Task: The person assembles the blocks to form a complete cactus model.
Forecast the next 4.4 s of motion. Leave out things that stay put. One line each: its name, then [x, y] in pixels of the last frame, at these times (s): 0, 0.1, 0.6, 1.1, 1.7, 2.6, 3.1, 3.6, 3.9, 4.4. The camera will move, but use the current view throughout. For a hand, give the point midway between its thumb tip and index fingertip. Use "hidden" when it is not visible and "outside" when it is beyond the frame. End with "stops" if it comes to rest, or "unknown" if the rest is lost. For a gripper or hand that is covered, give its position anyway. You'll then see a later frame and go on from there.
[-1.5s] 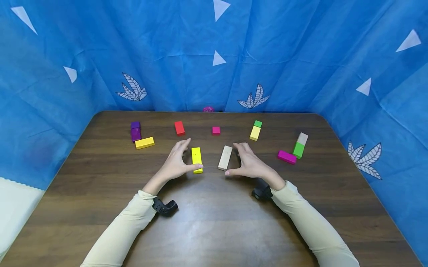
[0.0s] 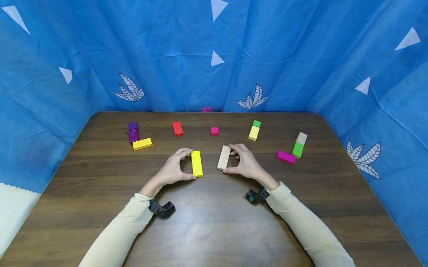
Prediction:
long yellow block: [197, 164] [199, 167] [208, 191] [213, 202] stops
long natural wood block: [224, 157] [224, 158] [223, 159] [215, 168] [214, 171] stops
left hand: [193, 164] [196, 167] [205, 193] [210, 204] [211, 206] [211, 205] [211, 205] [211, 192] stops
right hand: [226, 158] [226, 158] [224, 160] [217, 169] [215, 171] [214, 171] [214, 171] [222, 150] [221, 131] [217, 129]

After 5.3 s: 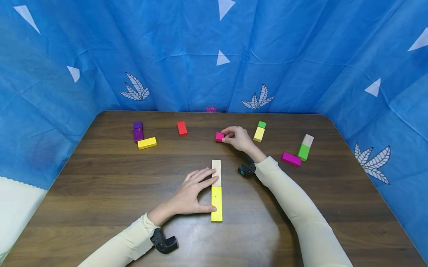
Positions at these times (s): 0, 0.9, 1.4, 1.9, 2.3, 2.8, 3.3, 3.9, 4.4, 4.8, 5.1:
small pink cube: [220, 137] [216, 154] stops
right hand: [222, 136] [218, 154] [218, 156] [217, 156] [217, 156] [217, 155] [243, 154] [302, 158] [302, 160] stops

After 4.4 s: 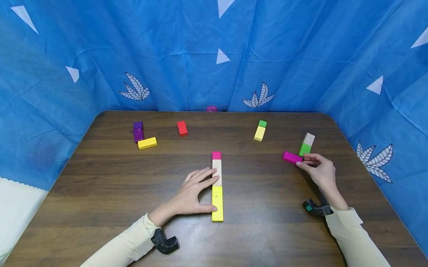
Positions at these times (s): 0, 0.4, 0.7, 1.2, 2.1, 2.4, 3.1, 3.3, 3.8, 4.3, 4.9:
magenta rectangular block: [293, 158] [293, 158] [293, 158] [289, 159] [242, 162] [234, 165] [231, 167] stops
right hand: [303, 159] [302, 160] [302, 161] [299, 161] [250, 163] [241, 166] [238, 168] [238, 168] [237, 168] [237, 168] [249, 157]

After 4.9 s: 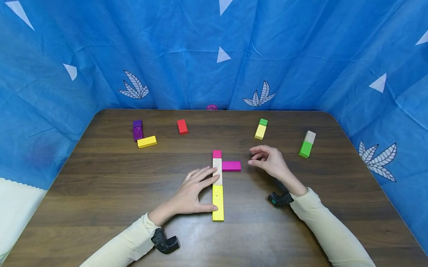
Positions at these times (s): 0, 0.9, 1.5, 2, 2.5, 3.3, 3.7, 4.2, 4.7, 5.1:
light green rectangular block: [306, 149] [306, 149] [306, 148] [305, 148] [305, 148] [304, 149] [304, 149] [298, 147] [281, 144] [260, 144]
right hand: [250, 157] [314, 146] [312, 149] [311, 149] [311, 149] [310, 150] [311, 149] [306, 147] [287, 144] [265, 144]

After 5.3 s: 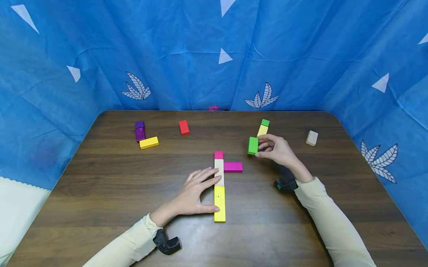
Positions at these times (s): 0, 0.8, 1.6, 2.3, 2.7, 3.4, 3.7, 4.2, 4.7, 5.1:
light green rectangular block: [253, 145] [241, 152] [240, 153] stops
right hand: [258, 146] [245, 151] [243, 154] [242, 154] [242, 155] [242, 155] [249, 151] [302, 124] [323, 130] [319, 135]

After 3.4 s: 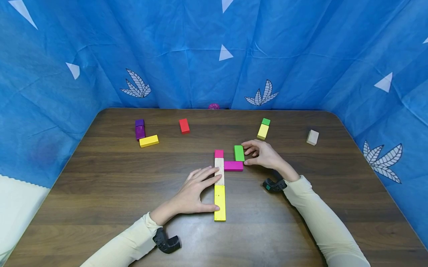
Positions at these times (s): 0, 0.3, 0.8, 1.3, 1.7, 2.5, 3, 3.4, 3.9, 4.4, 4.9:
short natural wood block: [312, 137] [312, 137] [312, 137] [312, 137] [313, 137] [314, 137] [316, 133] [301, 126] [265, 125] [248, 133] [243, 137]
right hand: [243, 154] [249, 150] [304, 124] [324, 130] [320, 135] [319, 136] [321, 132] [305, 125] [270, 125] [252, 133] [246, 137]

